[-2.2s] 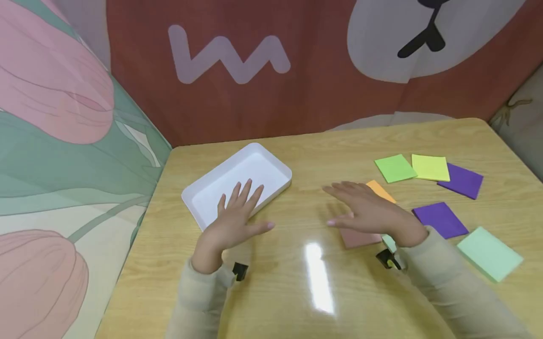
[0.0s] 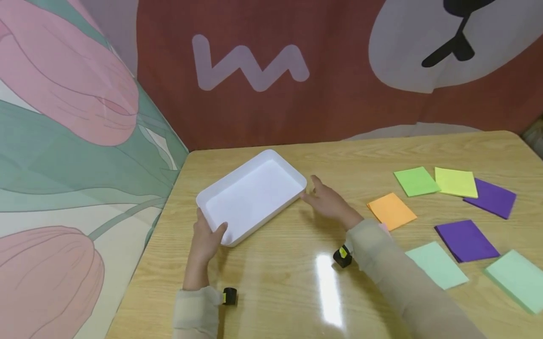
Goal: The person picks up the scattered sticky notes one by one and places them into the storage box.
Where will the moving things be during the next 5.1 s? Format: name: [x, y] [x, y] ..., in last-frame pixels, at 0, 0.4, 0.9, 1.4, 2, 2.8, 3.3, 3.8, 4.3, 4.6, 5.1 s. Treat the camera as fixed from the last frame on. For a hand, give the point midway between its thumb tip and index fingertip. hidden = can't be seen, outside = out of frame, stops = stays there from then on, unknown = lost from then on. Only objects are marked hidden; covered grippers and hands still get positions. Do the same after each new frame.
white plastic storage tray: [251, 197] [252, 197] [254, 197] [259, 201] [262, 207] [267, 219] [274, 226] [279, 232] [289, 237] [293, 239] [296, 238]
left hand: [212, 216] [211, 223] [209, 225] [212, 227] [213, 229] [217, 235] [216, 238] [222, 242] [229, 243] [232, 243] [234, 243]
right hand: [310, 183] [305, 186] [307, 187] [317, 192] [322, 198] [329, 215] [336, 230] [346, 241] [359, 251] [364, 255] [377, 243]

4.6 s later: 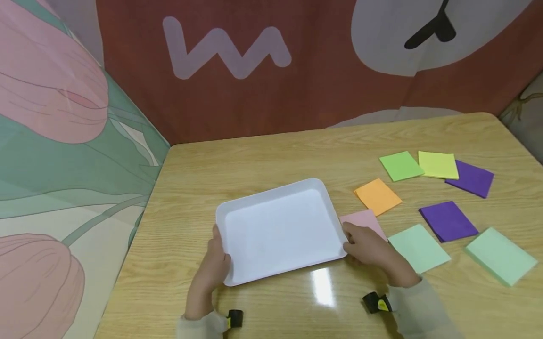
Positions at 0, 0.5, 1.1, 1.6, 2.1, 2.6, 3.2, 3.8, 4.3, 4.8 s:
pink sticky note pad: [364, 228] [361, 229] [360, 228] [363, 225] [374, 210] [320, 217] [285, 237] [273, 246] [265, 252] [262, 257]
right hand: [351, 244] [363, 231] [358, 230] [360, 222] [375, 210] [320, 221] [288, 249] [273, 257] [260, 254] [265, 251]

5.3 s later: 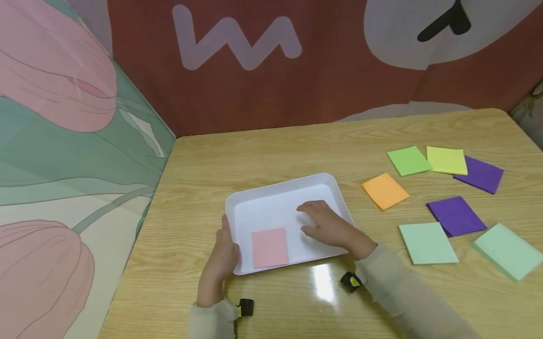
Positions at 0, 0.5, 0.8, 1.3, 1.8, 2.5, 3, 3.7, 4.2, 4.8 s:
orange sticky note pad: [385, 191] [385, 191] [385, 191] [385, 191] [385, 191] [383, 191] [378, 193] [374, 194] [370, 187] [356, 184]
right hand: [302, 219] [326, 204] [342, 197] [370, 194] [384, 196] [383, 193] [380, 196] [377, 198] [377, 192] [362, 192]

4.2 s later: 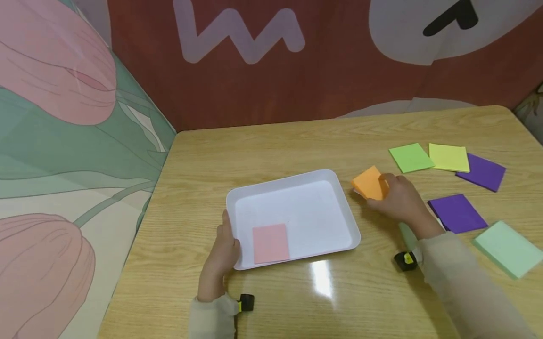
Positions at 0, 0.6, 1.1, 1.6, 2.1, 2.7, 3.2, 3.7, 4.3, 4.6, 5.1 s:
orange sticky note pad: [372, 185] [358, 181] [338, 187] [320, 196] [307, 206] [294, 220] [286, 230] [279, 235] [275, 237] [272, 238] [270, 243]
right hand: [379, 189] [364, 189] [345, 197] [327, 207] [314, 217] [301, 231] [293, 240] [286, 244] [281, 244] stops

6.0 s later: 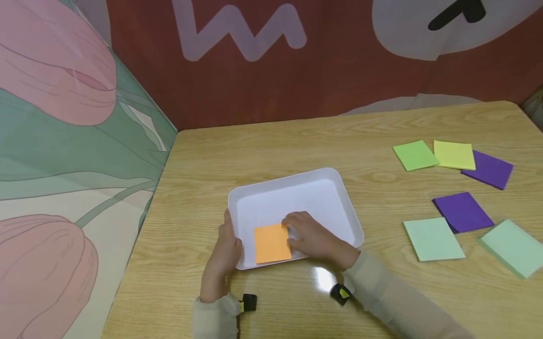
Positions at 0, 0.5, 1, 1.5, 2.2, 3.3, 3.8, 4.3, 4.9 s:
right hand: [287, 233] [295, 226] [308, 219] [322, 216] [339, 215] [368, 216] [383, 217] [401, 222] [418, 227]

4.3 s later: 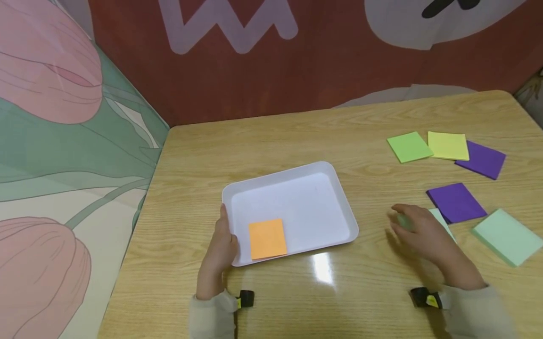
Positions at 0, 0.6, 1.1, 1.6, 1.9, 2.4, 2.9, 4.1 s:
mint green square sticky note pad: [427, 231] [427, 231] [427, 229] [426, 229] [424, 230] [421, 231] [418, 228] [376, 213]
right hand: [395, 215] [412, 220] [407, 223] [407, 221] [406, 223] [404, 225] [402, 224] [366, 211]

